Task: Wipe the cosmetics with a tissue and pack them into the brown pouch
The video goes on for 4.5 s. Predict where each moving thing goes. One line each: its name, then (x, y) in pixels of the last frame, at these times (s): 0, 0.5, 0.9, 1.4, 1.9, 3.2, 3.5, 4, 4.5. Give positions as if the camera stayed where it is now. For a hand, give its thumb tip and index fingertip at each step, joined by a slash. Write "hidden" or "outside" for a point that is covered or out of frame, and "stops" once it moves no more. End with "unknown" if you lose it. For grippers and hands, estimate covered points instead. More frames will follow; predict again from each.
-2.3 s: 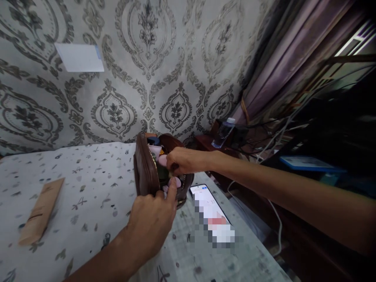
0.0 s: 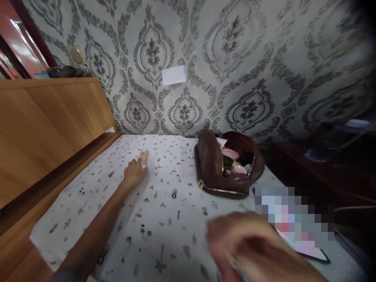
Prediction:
peach cosmetic tube: (143, 159) (146, 182) (147, 192) (155, 202) (156, 200) (162, 197) (155, 192) (164, 195) (163, 192)
white tissue: (143, 167) (146, 189) (163, 201) (156, 198) (150, 197) (151, 185) (179, 207) (151, 181) (168, 199)
left hand: (146, 167)/(141, 159) (149, 186)/(152, 183) (164, 195)/(168, 189) (158, 191)/(155, 196) (153, 191)/(156, 190) (153, 181)/(150, 182) (183, 206)/(178, 202) (155, 176)/(151, 181) (174, 194)/(171, 194)
right hand: (206, 257)/(189, 252) (152, 194)/(151, 181) (156, 216)/(160, 200) (163, 215)/(164, 205) (168, 213)/(169, 203) (175, 208)/(176, 201) (180, 208)/(180, 209) (178, 206)/(175, 201) (179, 207)/(176, 199)

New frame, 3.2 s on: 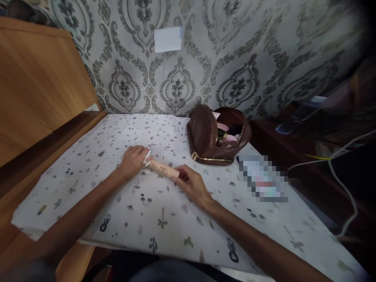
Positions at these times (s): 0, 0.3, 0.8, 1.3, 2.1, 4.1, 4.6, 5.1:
peach cosmetic tube: (161, 168) (154, 164) (162, 167) (160, 164) (166, 165) (175, 158) (180, 156) (185, 146)
white tissue: (147, 159) (176, 176) (147, 156) (166, 170) (151, 163) hidden hidden (186, 164)
left hand: (150, 155)/(147, 157) (181, 174)/(175, 172) (151, 151)/(147, 156) (172, 164)/(168, 166) (156, 163)/(157, 158) unknown
right hand: (174, 176)/(173, 171) (178, 176)/(178, 177) (176, 174)/(173, 171) (177, 176)/(174, 170) (181, 167)/(177, 165) (194, 178)/(187, 174) (197, 171)/(188, 171) (195, 167)/(188, 171)

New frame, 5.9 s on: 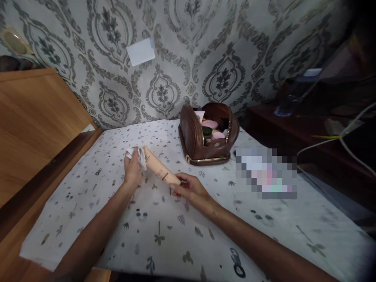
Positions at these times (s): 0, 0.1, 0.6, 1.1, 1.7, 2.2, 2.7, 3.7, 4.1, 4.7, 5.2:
peach cosmetic tube: (160, 168) (161, 169) (153, 168) (151, 170) (162, 174) (163, 173) (159, 170) (165, 173) (160, 173) (163, 172) (158, 172)
white tissue: (137, 157) (135, 157) (170, 178) (173, 182) (147, 163) (154, 168) (171, 180) (153, 168) (169, 181) (147, 168) (170, 181)
left hand: (137, 147)/(136, 153) (134, 147)/(132, 151) (172, 175)/(173, 167) (167, 184)/(177, 171) (145, 164)/(151, 159) (152, 169)/(157, 164) (166, 182)/(176, 175) (151, 169)/(156, 165) (165, 182)/(173, 176) (144, 169)/(151, 163) (165, 182)/(173, 173)
right hand: (168, 186)/(169, 181) (169, 183)/(171, 178) (174, 184)/(176, 180) (176, 188)/(175, 182) (172, 182)/(175, 182) (174, 180)/(176, 183) (174, 182)/(176, 183) (176, 186)/(175, 175) (175, 185)/(173, 179) (172, 178)/(175, 178) (174, 175)/(173, 174)

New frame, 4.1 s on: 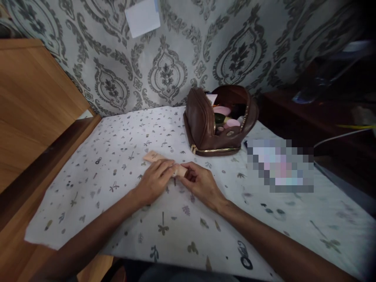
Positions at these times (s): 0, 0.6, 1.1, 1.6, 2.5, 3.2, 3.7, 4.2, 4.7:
peach cosmetic tube: (164, 163) (168, 163) (162, 163) (167, 163) (172, 165) (163, 160) (168, 165) (163, 162) (168, 166)
white tissue: (175, 172) (150, 157) (176, 172) (149, 156) (163, 162) (180, 175) (152, 161) (176, 174) (153, 164)
left hand: (170, 173)/(179, 166) (147, 159)/(154, 152) (170, 173)/(179, 164) (147, 157)/(152, 150) (161, 162)/(168, 156) (174, 175)/(183, 165) (150, 163)/(157, 154) (172, 174)/(180, 164) (148, 165)/(157, 156)
right hand: (181, 176)/(179, 170) (178, 169)/(181, 169) (181, 166)/(178, 165) (183, 162)/(181, 169) (184, 174)/(179, 166) (181, 171)/(180, 166) (181, 163)/(185, 175) (184, 175)/(180, 165) (183, 174)/(178, 166)

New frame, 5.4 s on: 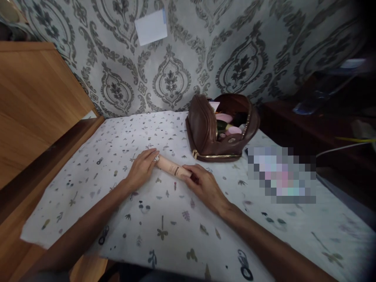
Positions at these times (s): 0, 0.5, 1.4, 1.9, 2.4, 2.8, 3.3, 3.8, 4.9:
peach cosmetic tube: (169, 167) (166, 163) (171, 164) (173, 169) (164, 168) (168, 170) (163, 169) (168, 166) (167, 159)
white tissue: (157, 158) (180, 180) (170, 171) (160, 167) (173, 177) (149, 166) (180, 183) (146, 158) (143, 147)
left hand: (155, 160)/(160, 152) (175, 179)/(186, 171) (165, 174)/(175, 163) (154, 169)/(165, 158) (164, 179)/(175, 168) (144, 171)/(152, 161) (171, 185)/(183, 173) (148, 159)/(146, 147) (145, 145)/(144, 147)
right hand: (184, 175)/(180, 169) (186, 178)/(179, 169) (185, 177)/(181, 167) (181, 174)/(180, 171) (181, 179)/(178, 171) (181, 180)/(178, 170) (182, 171)/(180, 174) (183, 170)/(183, 176) (181, 180)/(173, 170)

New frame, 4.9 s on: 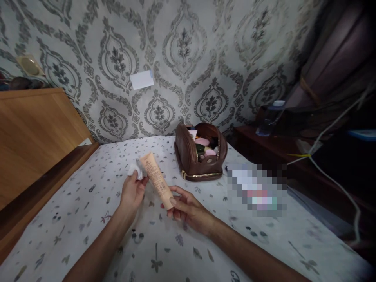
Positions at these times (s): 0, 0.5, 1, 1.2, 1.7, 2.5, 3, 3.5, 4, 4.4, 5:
peach cosmetic tube: (157, 180) (162, 176) (162, 182) (155, 198) (161, 203) (161, 192) (162, 200) (164, 194) (168, 200) (176, 187) (168, 186)
white tissue: (136, 170) (152, 183) (147, 184) (148, 198) (155, 195) (136, 191) (139, 189) (143, 182) (143, 181) (157, 178) (154, 180)
left hand: (138, 168)/(137, 170) (167, 186)/(157, 196) (159, 198)/(151, 190) (149, 203)/(152, 188) (150, 202)/(153, 190) (131, 201)/(139, 187) (140, 183)/(147, 193) (139, 174)/(149, 191) (148, 181)/(150, 181) (164, 177)/(167, 187) (170, 187)/(171, 181)
right hand: (170, 198)/(164, 191) (169, 201)/(166, 191) (161, 216)/(160, 195) (158, 218)/(154, 197) (167, 203)/(162, 185) (160, 200)/(163, 194) (167, 211)/(166, 199) (169, 205)/(168, 191) (168, 205)/(166, 205) (172, 197)/(172, 192) (169, 204)/(168, 185)

